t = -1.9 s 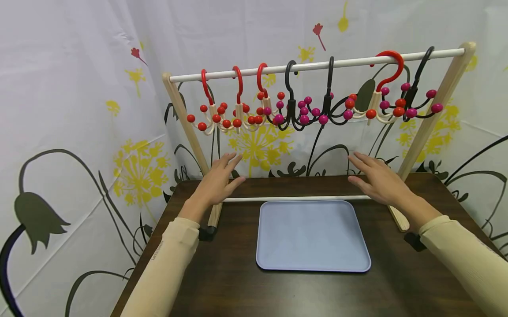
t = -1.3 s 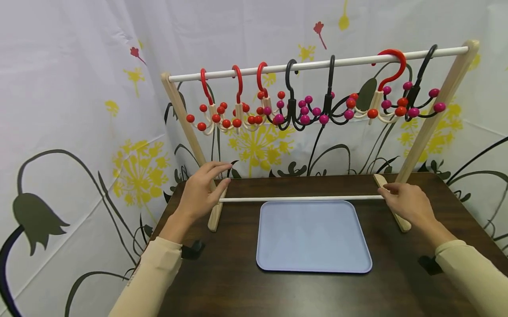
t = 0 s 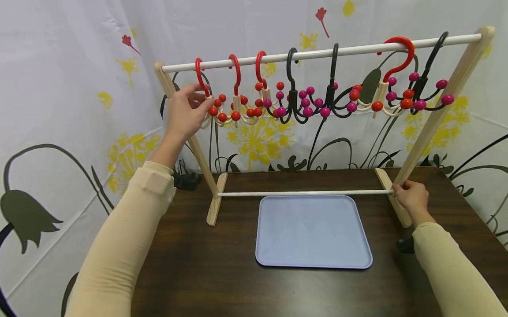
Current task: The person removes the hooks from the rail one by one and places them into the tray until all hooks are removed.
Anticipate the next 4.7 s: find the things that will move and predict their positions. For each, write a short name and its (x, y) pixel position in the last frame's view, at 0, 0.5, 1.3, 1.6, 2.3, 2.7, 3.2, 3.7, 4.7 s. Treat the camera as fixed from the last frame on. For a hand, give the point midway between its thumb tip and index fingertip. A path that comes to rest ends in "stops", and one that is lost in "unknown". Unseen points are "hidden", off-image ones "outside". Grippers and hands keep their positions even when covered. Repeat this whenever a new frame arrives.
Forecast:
red and cream multi-arm hook: (210, 100) (205, 101) (196, 95) (196, 107) (186, 137) (191, 130) (198, 127) (221, 129) (253, 187)
left hand: (203, 94) (198, 92) (185, 83) (185, 97) (172, 128) (179, 123) (186, 120) (208, 122) (244, 177)

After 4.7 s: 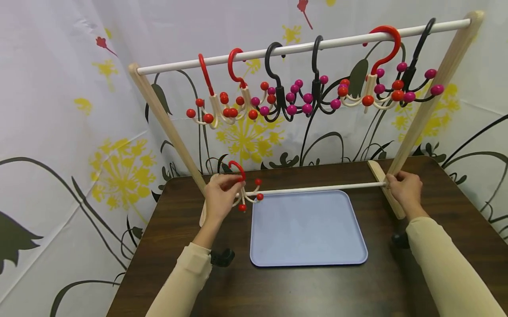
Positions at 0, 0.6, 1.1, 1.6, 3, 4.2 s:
red and cream multi-arm hook: (242, 189) (303, 202) (330, 204) (335, 203) stops
left hand: (233, 178) (295, 194) (320, 195) (325, 194) (284, 185) (207, 98)

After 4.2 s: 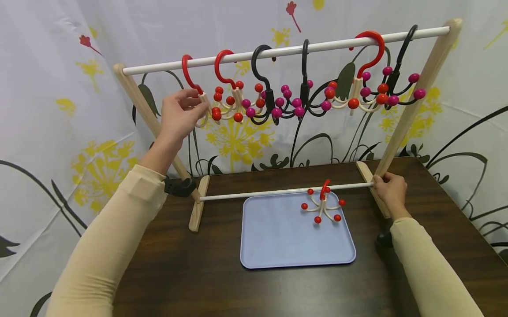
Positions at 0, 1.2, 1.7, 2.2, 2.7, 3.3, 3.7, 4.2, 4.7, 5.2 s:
red and cream multi-arm hook: (203, 100) (176, 95) (176, 145) (271, 226) (325, 242) (332, 235) stops
left hand: (196, 99) (167, 90) (171, 143) (263, 220) (318, 239) (324, 228) (325, 228) (324, 228) (262, 184) (206, 92)

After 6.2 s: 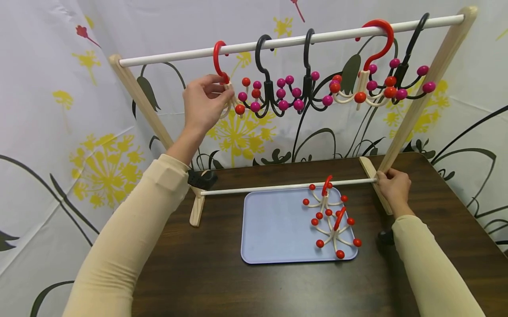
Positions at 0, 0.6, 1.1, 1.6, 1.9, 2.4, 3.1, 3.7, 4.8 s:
red and cream multi-arm hook: (230, 91) (206, 76) (186, 101) (204, 156) (240, 184) (281, 200) (297, 198) stops
left hand: (221, 87) (198, 73) (180, 99) (197, 153) (232, 181) (273, 197) (288, 195) (292, 194) (241, 84)

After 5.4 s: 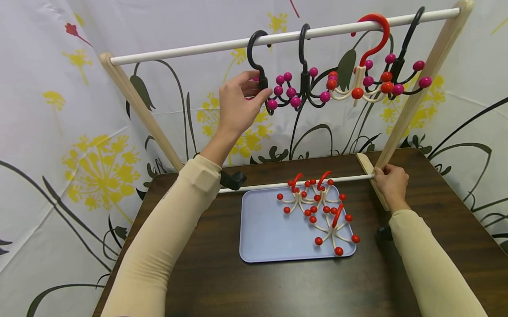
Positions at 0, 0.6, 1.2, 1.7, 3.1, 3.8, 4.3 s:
black multi-arm hook with magenta balls: (264, 85) (258, 85) (237, 84) (239, 139) (295, 233) stops
left hand: (258, 84) (251, 84) (232, 83) (234, 138) (290, 231) (290, 233) (272, 202)

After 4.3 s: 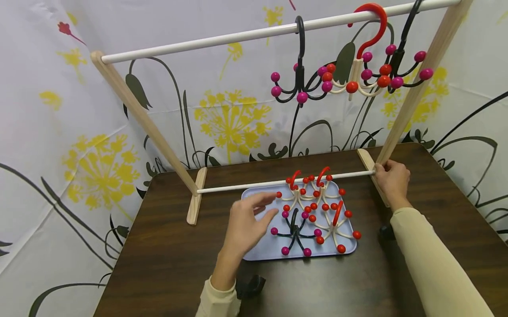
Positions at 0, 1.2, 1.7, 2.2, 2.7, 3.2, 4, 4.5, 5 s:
black multi-arm hook with magenta balls: (300, 74) (302, 75) (301, 75) (283, 54) (262, 108) (253, 175) (264, 194) (270, 196) (270, 196)
left hand: (269, 201) (294, 79) (292, 74) (278, 57) (255, 110) (246, 175) (255, 192) (261, 194) (260, 195)

